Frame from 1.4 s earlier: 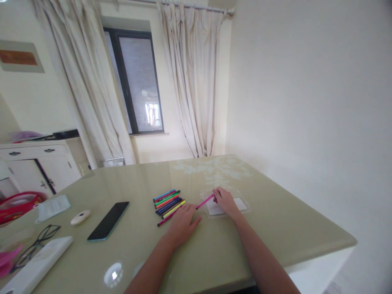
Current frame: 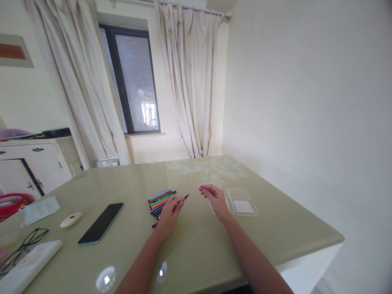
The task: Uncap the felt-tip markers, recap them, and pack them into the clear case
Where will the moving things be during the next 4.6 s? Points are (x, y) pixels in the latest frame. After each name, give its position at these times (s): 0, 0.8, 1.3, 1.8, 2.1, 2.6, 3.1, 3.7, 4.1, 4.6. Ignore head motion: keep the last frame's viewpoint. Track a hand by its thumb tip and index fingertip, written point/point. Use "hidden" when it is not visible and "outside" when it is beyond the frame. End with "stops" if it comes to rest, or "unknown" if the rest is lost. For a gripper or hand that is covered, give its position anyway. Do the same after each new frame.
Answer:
pink marker: (180, 203) (184, 216) (184, 217) (183, 220) stops
magenta marker: (156, 224) (156, 224) (156, 224) (156, 224) (172, 211) (182, 207) (179, 212) (184, 215) (183, 218) (183, 218)
yellow marker: (170, 208) (170, 208) (170, 208) (170, 208) (170, 208) (170, 208) (170, 208) (170, 208) (173, 207) (183, 207)
pink marker cap: (202, 189) (198, 194) (197, 194) (201, 199) (201, 200) hidden hidden hidden hidden hidden
magenta marker cap: hidden hidden hidden hidden (179, 209) (187, 206) (193, 202) (202, 201) (201, 202) hidden
yellow marker cap: (179, 203) (179, 203) (179, 203) (179, 203) (179, 203) hidden hidden hidden (179, 204) (190, 207)
left hand: (183, 201)/(185, 202) (189, 212)/(190, 216) (191, 216)/(189, 218) (176, 204)/(176, 208) (177, 208)/(175, 211) (186, 208)/(186, 209) (187, 207)/(186, 208) (190, 214)/(187, 216) (175, 206)/(175, 209) (185, 208)/(186, 210)
right hand: (204, 189)/(202, 187) (202, 190)/(197, 194) (198, 195)/(196, 193) (201, 199)/(200, 200) (204, 199)/(201, 200) (188, 208)/(185, 207) (195, 201)/(191, 202) (203, 200)/(202, 201) (202, 201)/(201, 202) (189, 209)/(187, 207)

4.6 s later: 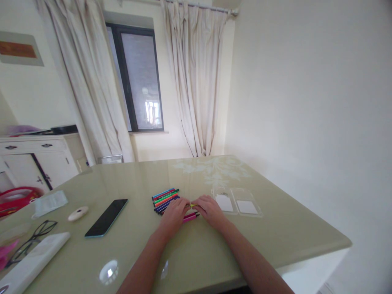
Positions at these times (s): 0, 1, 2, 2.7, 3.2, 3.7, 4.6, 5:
yellow marker: (189, 205) (185, 207) (186, 215) stops
brown marker: hidden hidden (187, 203) (185, 211) stops
black marker: hidden hidden hidden hidden (175, 203) (187, 204) (187, 203) (165, 204)
yellow marker cap: (193, 205) (197, 198) hidden hidden (199, 198) stops
black marker cap: hidden hidden hidden hidden hidden (191, 203) (191, 202) (209, 191)
left hand: (188, 206)/(189, 208) (187, 208)/(189, 204) (182, 203)/(185, 206) (184, 207)/(185, 212) (172, 203)/(173, 205) (186, 204)/(184, 210) (188, 201)/(181, 211) (176, 198)/(170, 210)
right hand: (193, 208)/(190, 205) (199, 199)/(198, 200) (198, 200)/(195, 199) (198, 200)/(197, 200) (199, 201)/(198, 200) (191, 207)/(191, 204) (191, 204)/(189, 205) (208, 192)/(205, 192)

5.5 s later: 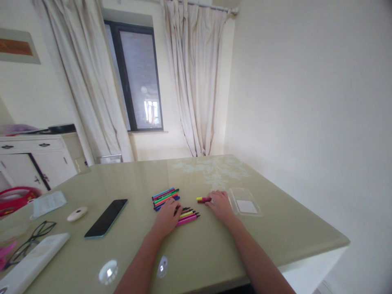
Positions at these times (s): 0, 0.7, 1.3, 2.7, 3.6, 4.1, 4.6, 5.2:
dark purple marker: hidden (173, 203) (190, 207) (183, 216) stops
dark blue marker: (166, 205) (166, 205) (166, 205) (190, 204) (178, 212) (181, 216) stops
orange marker: (170, 198) (170, 198) (170, 198) (170, 198) (170, 198) (172, 202) (188, 203) (168, 197)
dark blue marker cap: hidden hidden hidden (193, 203) (207, 199) hidden hidden (206, 202)
orange marker cap: hidden hidden hidden hidden (177, 196) (176, 197) (192, 201) (213, 190)
left hand: (182, 206)/(181, 211) (167, 204)/(166, 205) (187, 206)/(186, 207) (181, 202)/(183, 203) (174, 202)/(172, 207) (163, 202)/(162, 203) (181, 201)/(182, 202) (165, 195)/(166, 201)
right hand: (206, 200)/(205, 202) (202, 201)/(202, 202) (191, 206)/(190, 204) (193, 205)/(190, 199) (206, 198)/(204, 199) (197, 203)/(197, 203) (193, 202)/(191, 199) (211, 191)/(208, 192)

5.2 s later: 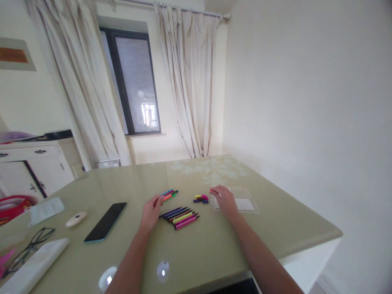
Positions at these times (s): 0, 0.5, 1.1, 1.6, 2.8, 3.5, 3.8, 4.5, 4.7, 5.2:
orange marker: (167, 198) (175, 212) stops
bright green marker: (172, 196) (172, 196) (183, 200) (184, 202) (172, 209) stops
dark green marker: (171, 194) (171, 194) (171, 194) (171, 194) (182, 197) (189, 199) (189, 203) (168, 204) (169, 208) (170, 208)
orange marker cap: (212, 189) (200, 204) stops
bright green marker cap: (175, 195) (175, 195) (190, 197) (198, 197) (206, 204) stops
dark green marker cap: hidden (176, 191) (176, 191) (176, 191) (191, 194) (200, 195) (195, 200) (209, 188) (203, 188) (200, 189)
left hand: (164, 197)/(166, 202) (170, 205)/(171, 207) (173, 202)/(174, 200) (177, 203)/(181, 203) (170, 199)/(171, 199) (180, 202)/(182, 200) (183, 205)/(185, 204) (168, 204)/(168, 206) (166, 202)/(166, 206) (159, 202)/(159, 203)
right hand: (210, 191)/(207, 192) (199, 204)/(199, 205) (193, 204)/(191, 194) (201, 197)/(198, 196) (199, 202)/(198, 196) (200, 196)/(198, 192) (195, 202)/(192, 201) (209, 188)/(206, 187) (203, 190)/(200, 191) (201, 191)/(198, 190)

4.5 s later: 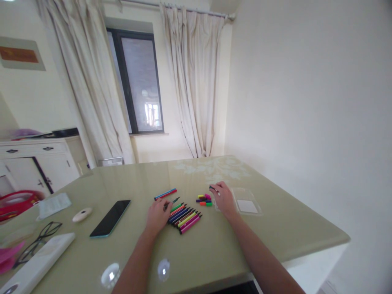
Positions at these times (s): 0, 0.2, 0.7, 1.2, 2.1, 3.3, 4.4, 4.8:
red marker: (166, 194) (166, 194) (168, 197) (185, 198) (177, 199) (169, 204) stops
light blue marker: (165, 193) (165, 193) (165, 193) (165, 193) (165, 193) (166, 195) (159, 201) (163, 204)
dark green marker cap: (212, 188) (205, 188) (202, 189) hidden hidden hidden (202, 193) (202, 193)
red marker cap: (175, 190) (175, 190) (174, 192) (192, 198) (204, 191) (191, 195) stops
light blue marker cap: hidden hidden (174, 190) (174, 190) (174, 190) (174, 189) (213, 185) (204, 200)
left hand: (171, 202)/(170, 205) (168, 201)/(169, 205) (161, 200)/(162, 201) (175, 198)/(177, 198) (173, 201)/(176, 201) (159, 200)/(160, 199) (158, 200)/(160, 199) (170, 203)/(170, 204)
right hand: (211, 188)/(209, 187) (205, 190)/(203, 190) (204, 191)/(200, 190) (189, 199)/(185, 197) (203, 192)/(198, 192) (195, 195)/(192, 191) (214, 186)/(210, 185) (203, 201)/(202, 201)

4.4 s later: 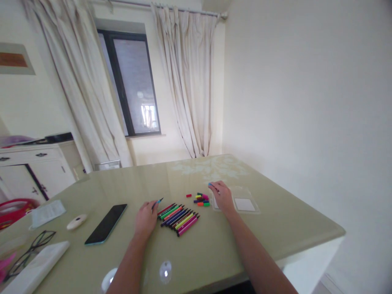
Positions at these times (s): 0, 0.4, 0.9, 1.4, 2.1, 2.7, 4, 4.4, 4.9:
pink marker: (188, 227) (188, 227) (189, 224) (181, 214) (182, 214) (180, 216) (180, 208) (179, 206) (182, 209)
magenta marker: (187, 224) (187, 224) (188, 222) (181, 212) stops
yellow marker: (184, 221) (184, 221) (186, 218) (180, 210) stops
brown marker: (183, 219) (183, 219) (185, 216) (179, 207) (179, 207) (177, 209) stops
black marker: (180, 217) (180, 217) (184, 213) (178, 205) (178, 205) (175, 208) stops
dark purple marker: (178, 216) (178, 216) (183, 212) (177, 204) (177, 204) hidden hidden hidden hidden
dark blue marker: (175, 216) (175, 216) (181, 210) (175, 202) (175, 202) hidden hidden hidden hidden
bright green marker: (170, 212) (170, 212) (174, 209) (169, 203) (167, 204) hidden (167, 203) stops
light blue marker: (157, 204) (161, 206) (159, 214) (156, 208) (159, 204) stops
pink marker cap: (206, 197) hidden hidden hidden (206, 197) (216, 195) (198, 194) (192, 199) (191, 204)
light blue marker cap: (211, 185) (202, 201) (204, 206) stops
left hand: (156, 203)/(158, 202) (168, 206)/(168, 206) (192, 220)/(180, 204) (184, 213)/(174, 200) (184, 212)/(176, 199) (180, 217)/(180, 204) (182, 207)/(181, 209) (178, 205)/(181, 205) (181, 208)/(185, 208)
right hand: (211, 186)/(208, 185) (201, 202)/(200, 202) (202, 208)/(199, 207) (206, 196)/(205, 196) (211, 197)/(208, 197) (216, 196)/(215, 195) (200, 195)/(199, 196) (194, 199)/(191, 198) (193, 202)/(190, 203)

